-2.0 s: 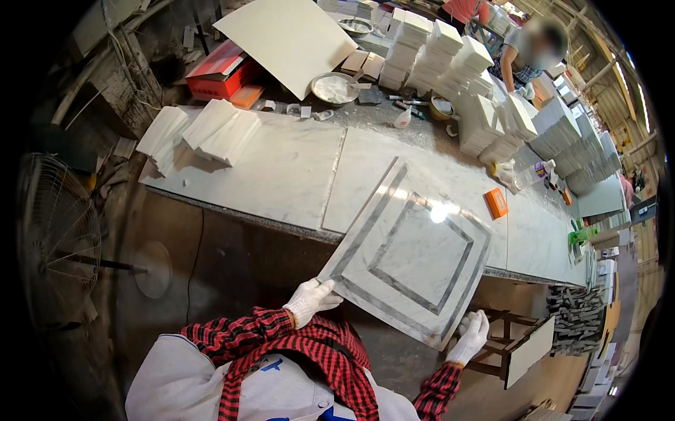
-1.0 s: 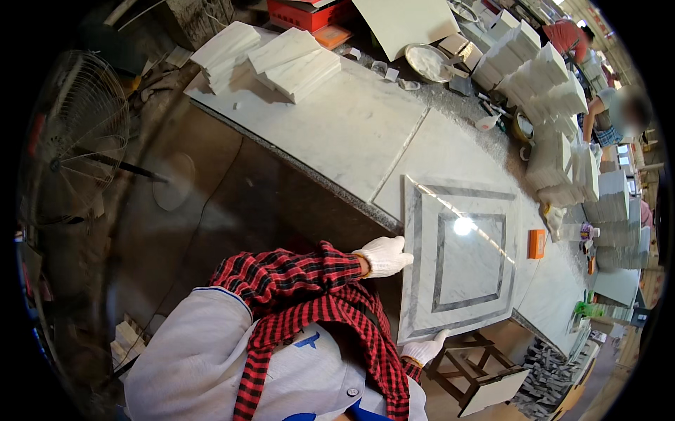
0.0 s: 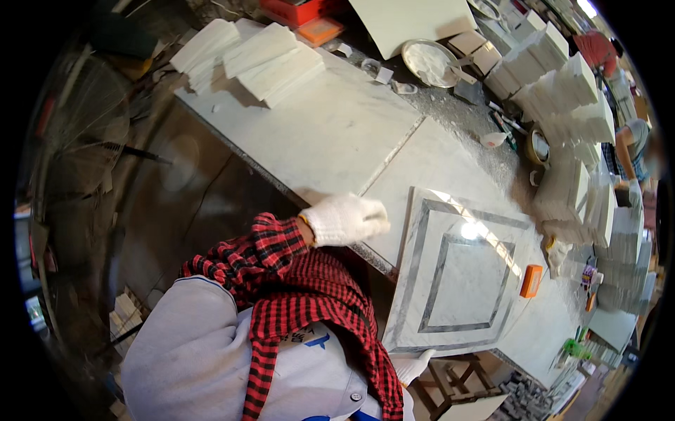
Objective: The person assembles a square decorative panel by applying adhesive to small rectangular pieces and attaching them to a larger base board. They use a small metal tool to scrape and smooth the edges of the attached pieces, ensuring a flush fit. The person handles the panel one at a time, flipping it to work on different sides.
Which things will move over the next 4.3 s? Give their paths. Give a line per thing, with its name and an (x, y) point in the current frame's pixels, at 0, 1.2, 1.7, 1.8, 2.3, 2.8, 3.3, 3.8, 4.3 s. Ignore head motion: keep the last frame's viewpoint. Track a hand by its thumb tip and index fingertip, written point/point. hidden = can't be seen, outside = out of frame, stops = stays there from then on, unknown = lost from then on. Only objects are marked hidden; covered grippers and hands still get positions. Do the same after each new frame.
square marble panel with gray inlay: (464, 279) (463, 310) (462, 301) (462, 300) (462, 292) hidden hidden hidden hidden
left hand: (383, 225)/(378, 222) (381, 85)/(391, 66) (382, 85)/(390, 72) (381, 83)/(387, 72) (378, 92)/(386, 68) (364, 65)/(376, 47) (358, 64)/(365, 48) (363, 64)/(368, 58) (383, 69)/(379, 66)

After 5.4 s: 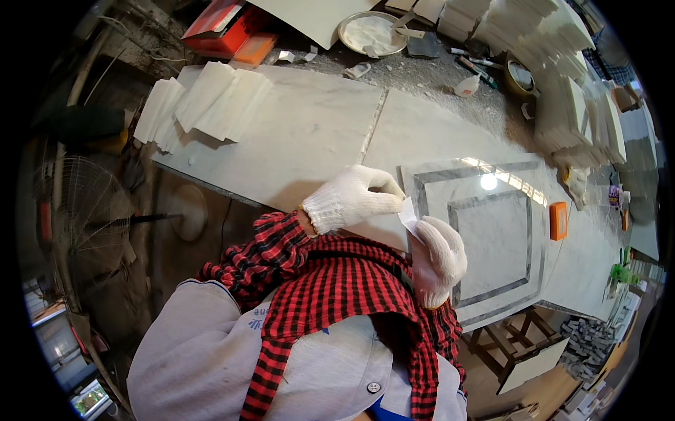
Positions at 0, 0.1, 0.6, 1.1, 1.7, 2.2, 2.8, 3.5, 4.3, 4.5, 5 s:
small sandpaper piece: (408, 216) (409, 216) (398, 217) (388, 218) (387, 204) (392, 207) (397, 209) (373, 167) (388, 170) (391, 172) (395, 169)
left hand: (398, 205)/(396, 203) (400, 204)/(399, 203) (383, 232)/(404, 204) (379, 208)/(385, 202) (373, 192)/(385, 191) (380, 208)/(391, 195) (379, 199)/(391, 190) (363, 157)/(374, 150) (374, 159)/(379, 154) (383, 160)/(386, 156) (389, 159)/(403, 155)
right hand: (415, 235)/(422, 225) (413, 236)/(421, 226) (403, 240)/(405, 230) (397, 231)/(402, 218) (388, 221)/(389, 208) (391, 220)/(392, 206) (399, 226)/(399, 213) (410, 228)/(413, 219) (498, 316)/(499, 310) stops

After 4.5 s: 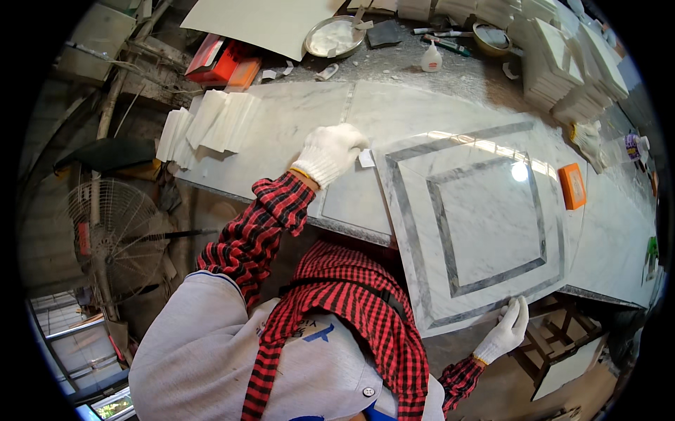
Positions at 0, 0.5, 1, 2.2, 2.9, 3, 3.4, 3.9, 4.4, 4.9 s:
square marble panel with gray inlay: (485, 224) (486, 224) (486, 222) (482, 221) (482, 221) (482, 221) (479, 216) (449, 242) stops
small sandpaper piece: (366, 158) (371, 154) (372, 149) (372, 148) (329, 114) (323, 110) (314, 117) stops
left hand: (358, 148)/(362, 144) (364, 146)/(381, 141) (362, 152)/(380, 140) (368, 159)/(378, 133) (322, 120)/(331, 107) (316, 119)/(324, 101) (367, 259)/(369, 254) (365, 258)/(372, 247) (374, 254)/(373, 248) (381, 255)/(370, 249)
right hand: (517, 305)/(519, 298) (515, 307)/(518, 300) (514, 305)/(518, 299) (491, 233)/(495, 224) (528, 308)/(538, 310) (527, 308)/(535, 312) (524, 288)/(518, 280) (458, 328)/(458, 317) (457, 329)/(452, 333) (572, 215)/(565, 206)

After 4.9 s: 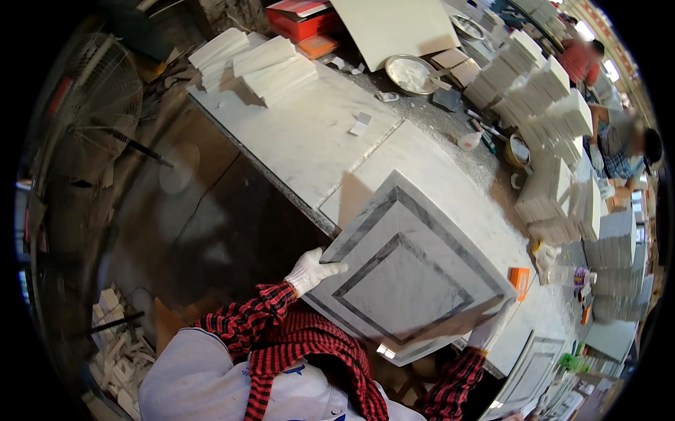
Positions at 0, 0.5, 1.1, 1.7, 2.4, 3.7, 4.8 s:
square marble panel with gray inlay: (406, 279) (383, 306) (345, 285) (338, 285) (342, 288) (339, 236) (320, 224)
left hand: (345, 268)/(331, 259) (318, 272)/(310, 255) (311, 262)/(300, 246) (308, 246)/(307, 231) (335, 263)/(351, 255) (400, 327)/(434, 332) (400, 333)/(400, 326)
right hand: (512, 302)/(507, 295) (463, 370)/(453, 345) (418, 340)/(405, 314) (413, 342)/(406, 320) (412, 339)/(405, 314) (462, 340)/(443, 336) (432, 97)/(431, 94)

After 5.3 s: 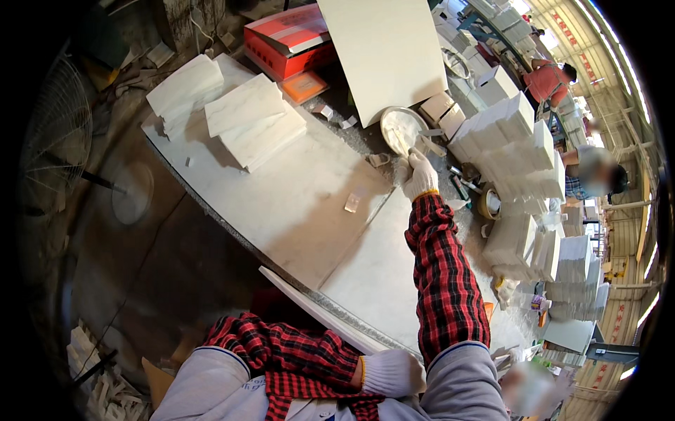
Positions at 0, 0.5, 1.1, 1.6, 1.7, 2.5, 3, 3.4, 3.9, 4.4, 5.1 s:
square marble panel with gray inlay: (337, 321) (335, 320) (336, 317) (338, 322) (344, 325) (368, 349) stops
thin metal scraper blade: (404, 151) (399, 148) (404, 145) (450, 135) (482, 150) (445, 395) (429, 398) (429, 399) (428, 401) stops
left hand: (407, 390)/(406, 385) (407, 386)/(402, 380) (409, 381)/(405, 374) (409, 385)/(419, 380) (411, 383)/(430, 382) (409, 383)/(439, 376) stops
right hand: (414, 154)/(411, 147) (410, 154)/(407, 146) (410, 152)/(407, 145) (467, 154)/(461, 146) (499, 174)/(493, 165) (447, 414)/(449, 403) (432, 420)/(436, 410) outside/(432, 412) outside/(431, 415) outside/(430, 417) outside/(427, 420)

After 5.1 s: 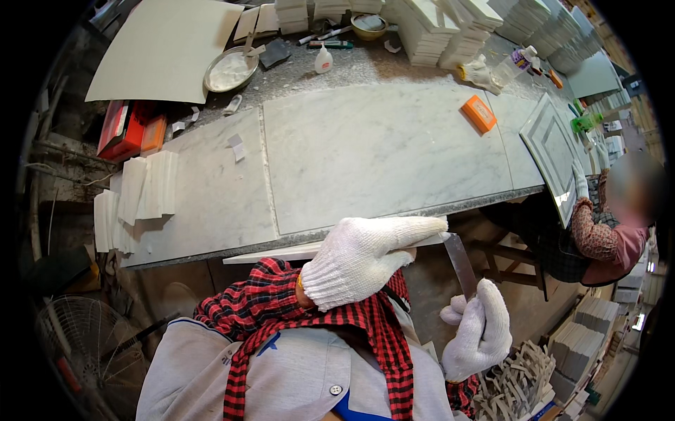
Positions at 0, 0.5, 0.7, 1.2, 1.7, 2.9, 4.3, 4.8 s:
square marble panel with gray inlay: (304, 252) (304, 251) (303, 252) (305, 252) (304, 250) (303, 239) (304, 235) (299, 232)
thin metal scraper blade: (461, 265) (465, 265) (461, 261) (464, 266) (466, 257) hidden (393, 76) (470, 194)
left hand: (406, 255)/(435, 223) (406, 255)/(434, 224) (404, 254)/(433, 224) (405, 256)/(436, 226) (407, 254)/(435, 223) (406, 219)/(433, 189) (402, 222)/(430, 193) (398, 218)/(424, 182)
right hand: (472, 305)/(480, 284) (478, 307)/(485, 284) (483, 293)/(483, 273) (491, 289)/(485, 272) (494, 278)/(485, 261) (310, 60)/(304, 61) (435, 79)/(418, 77) (498, 214)/(488, 198)

